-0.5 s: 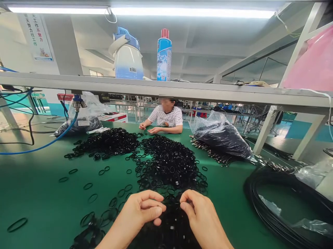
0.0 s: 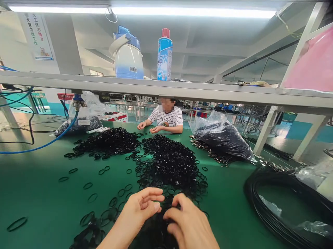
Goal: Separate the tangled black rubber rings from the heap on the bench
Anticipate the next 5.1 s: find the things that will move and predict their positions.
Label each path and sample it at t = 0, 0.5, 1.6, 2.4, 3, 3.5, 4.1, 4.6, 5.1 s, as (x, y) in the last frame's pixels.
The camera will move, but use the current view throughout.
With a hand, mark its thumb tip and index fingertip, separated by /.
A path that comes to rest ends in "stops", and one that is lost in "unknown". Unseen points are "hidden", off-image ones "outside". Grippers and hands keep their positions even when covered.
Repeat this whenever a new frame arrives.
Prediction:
black rubber ring: hidden (169, 209) (184, 198) hidden hidden hidden hidden hidden hidden
tangled black rubber rings: hidden hidden hidden hidden (152, 210) (160, 207) (157, 206) (164, 212) (165, 210)
left hand: (163, 202)/(164, 194) (169, 208)/(170, 208) (161, 208)/(163, 211) (120, 205)/(123, 205) (162, 203)/(162, 202) (167, 204)/(166, 209) (162, 198)/(160, 206) (169, 208)/(166, 211) (165, 207)/(166, 210)
right hand: (175, 227)/(164, 221) (170, 213)/(171, 215) (184, 202)/(182, 204) (183, 206)/(178, 208) (166, 209)/(169, 206) (170, 213)/(169, 206) (174, 201)/(176, 205) (172, 213)/(168, 207) (169, 211)/(168, 210)

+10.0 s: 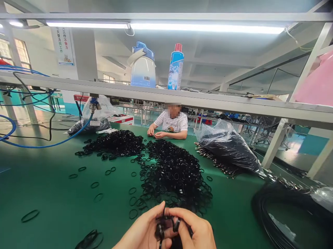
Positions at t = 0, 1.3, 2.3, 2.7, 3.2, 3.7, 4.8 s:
tangled black rubber rings: (161, 230) (159, 216) (167, 223) (169, 223) (161, 224) (165, 222) (157, 210)
left hand: (167, 201)/(172, 216) (174, 212)/(168, 226) (175, 217)/(172, 226) (175, 221)/(171, 227) (167, 217)/(175, 212) (176, 216)/(175, 222) (166, 202)/(168, 202)
right hand: (182, 219)/(168, 214) (178, 220)/(174, 221) (174, 218)/(171, 213) (179, 217)/(176, 224) (184, 213)/(177, 203) (177, 214)/(176, 222) (179, 210)/(179, 217)

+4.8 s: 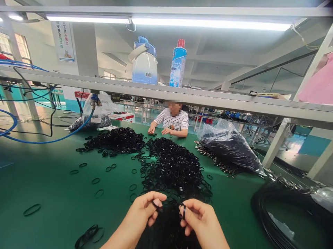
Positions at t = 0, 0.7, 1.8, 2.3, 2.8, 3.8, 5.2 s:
tangled black rubber rings: (157, 207) (167, 219) (167, 219) (163, 215) (160, 208) (161, 221) hidden
black rubber ring: (183, 212) (181, 220) (175, 216) (186, 207) hidden hidden hidden
left hand: (166, 199)/(168, 199) (175, 211)/(172, 217) (169, 217)/(172, 221) (172, 212)/(169, 218) (170, 204)/(171, 208) (165, 220)/(173, 203) (143, 214)/(160, 204)
right hand: (178, 207)/(178, 214) (175, 212)/(175, 211) (177, 216)/(175, 225) (186, 205)/(189, 216) (194, 214)/(182, 211) (189, 209)/(183, 206) (145, 248)/outside

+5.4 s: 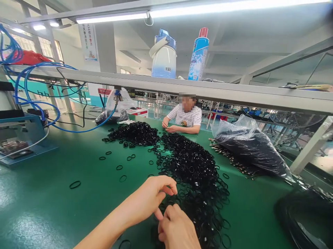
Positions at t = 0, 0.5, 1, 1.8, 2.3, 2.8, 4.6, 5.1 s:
black rubber ring: hidden (189, 215) (196, 212) (200, 215) hidden hidden hidden hidden
left hand: (166, 198)/(177, 197) (182, 207)/(187, 211) (176, 197)/(178, 204) (183, 203)/(188, 210) (178, 183)/(185, 179) (177, 191)/(183, 181) (194, 188)/(192, 194) unknown
right hand: (168, 228)/(163, 233) (185, 215)/(187, 216) (196, 210)/(194, 214) (202, 215)/(199, 214) (203, 206)/(192, 199) (194, 214)/(184, 216) (205, 198)/(199, 192) unknown

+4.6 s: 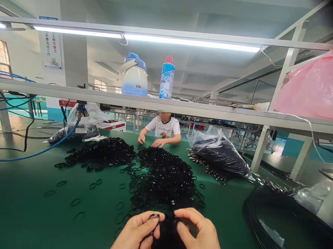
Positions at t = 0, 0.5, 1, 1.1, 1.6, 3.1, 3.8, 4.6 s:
black rubber ring: (152, 225) (152, 222) (151, 219) (151, 219) (162, 237) (160, 245) (158, 232) (153, 225)
black rubber ring: hidden hidden (175, 223) (180, 221) (176, 224) (166, 236) (176, 221) (174, 224)

